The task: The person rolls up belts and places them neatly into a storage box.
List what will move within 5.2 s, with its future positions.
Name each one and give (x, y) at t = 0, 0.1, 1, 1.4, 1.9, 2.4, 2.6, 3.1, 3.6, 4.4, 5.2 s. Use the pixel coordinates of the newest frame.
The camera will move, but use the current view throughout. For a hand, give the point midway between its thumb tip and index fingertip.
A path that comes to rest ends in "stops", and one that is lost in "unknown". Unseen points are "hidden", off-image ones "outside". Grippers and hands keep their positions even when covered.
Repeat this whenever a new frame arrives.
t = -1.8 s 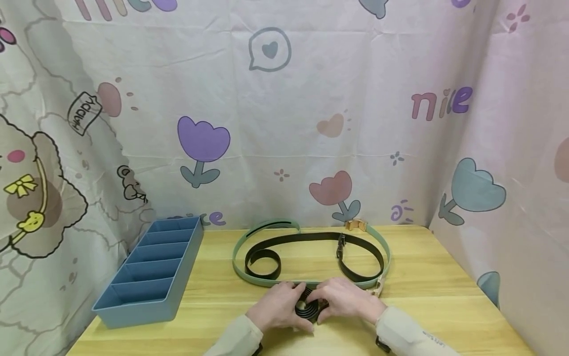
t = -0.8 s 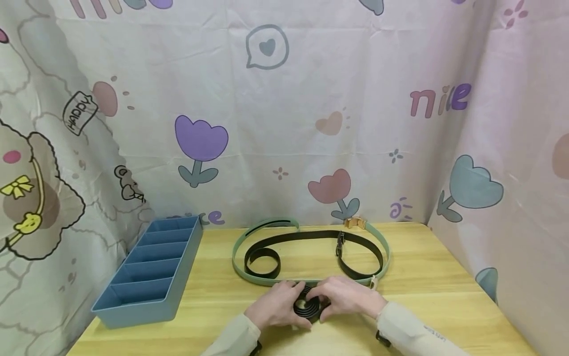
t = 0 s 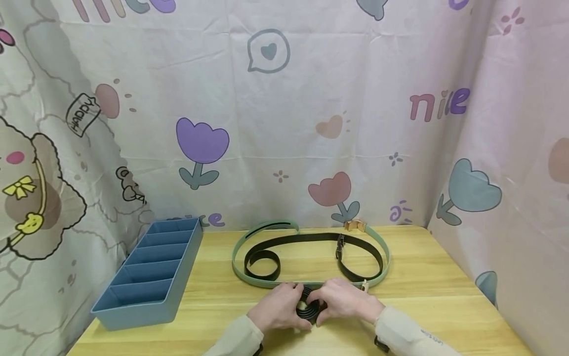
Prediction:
black belt with gold buckle: (309, 307) (309, 307) (309, 309) (310, 309) (310, 311) (310, 311) (309, 306) (309, 294) (313, 291) (305, 300) (297, 289)
left hand: (303, 314) (304, 313) (305, 313) (303, 317) (305, 322) (304, 319) (304, 316) (303, 292) (311, 288) (309, 278) (295, 271)
right hand: (306, 321) (305, 321) (311, 319) (307, 321) (307, 324) (309, 316) (311, 310) (308, 289) (303, 274) (301, 270) (290, 272)

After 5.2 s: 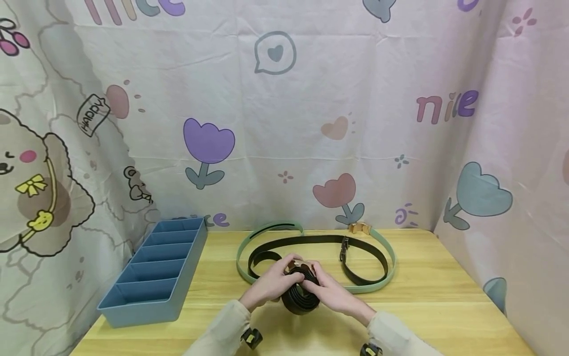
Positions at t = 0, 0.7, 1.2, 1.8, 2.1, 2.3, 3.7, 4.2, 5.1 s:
black belt with gold buckle: (300, 291) (269, 271) (218, 249) (172, 242) (166, 249) (166, 250) (179, 252) (168, 254) (168, 254)
green belt with gold buckle: (356, 290) (356, 290) (356, 290) (356, 290) (356, 290) (356, 290) (356, 290) (311, 290) (313, 297)
left hand: (299, 273) (264, 255) (208, 231) (145, 233) (134, 240) (134, 242) (159, 246) (199, 236) (234, 270)
right hand: (294, 274) (317, 261) (340, 254) (346, 263) (345, 269) (343, 270) (337, 279) (322, 294) (341, 304)

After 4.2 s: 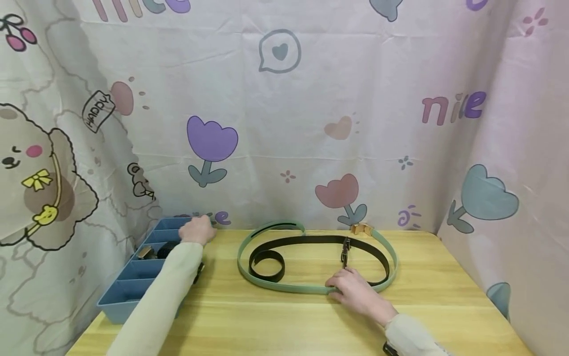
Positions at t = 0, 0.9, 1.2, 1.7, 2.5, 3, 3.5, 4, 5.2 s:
green belt with gold buckle: (311, 290) (313, 297) (314, 303) (307, 316) (311, 321) (315, 325) (330, 316) (328, 311) (409, 311)
left hand: (201, 233) (235, 268) (228, 270) (221, 271) (221, 267) (228, 276) (240, 288) (261, 288) (300, 308)
right hand: (322, 295) (341, 305) (354, 310) (330, 320) (329, 318) (317, 327) (331, 319) (324, 313) (306, 327)

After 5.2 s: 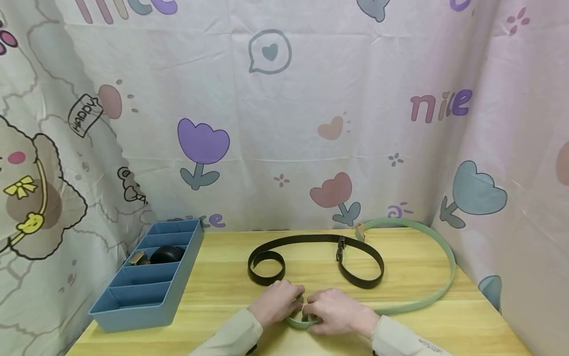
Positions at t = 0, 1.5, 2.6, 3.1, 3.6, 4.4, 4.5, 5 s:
green belt with gold buckle: (405, 308) (433, 325) (429, 322) (423, 318) (420, 315) (417, 309) stops
left hand: (296, 309) (296, 325) (293, 328) stops

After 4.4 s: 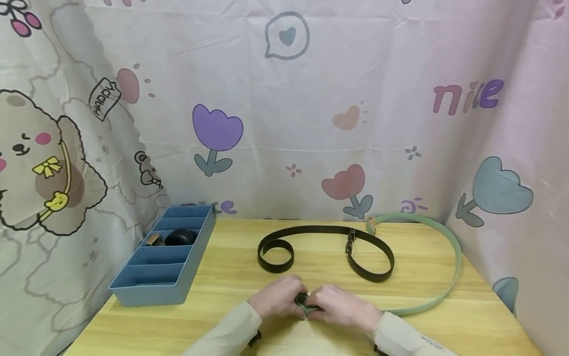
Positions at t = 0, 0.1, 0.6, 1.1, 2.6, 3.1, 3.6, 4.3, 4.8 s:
green belt with gold buckle: (427, 306) (426, 305) (425, 305) (418, 302) (406, 290) (402, 288) (399, 286) (394, 287) (388, 281)
right hand: (304, 321) (302, 320) (303, 322) (303, 320) (306, 314) (307, 313) (308, 311) stops

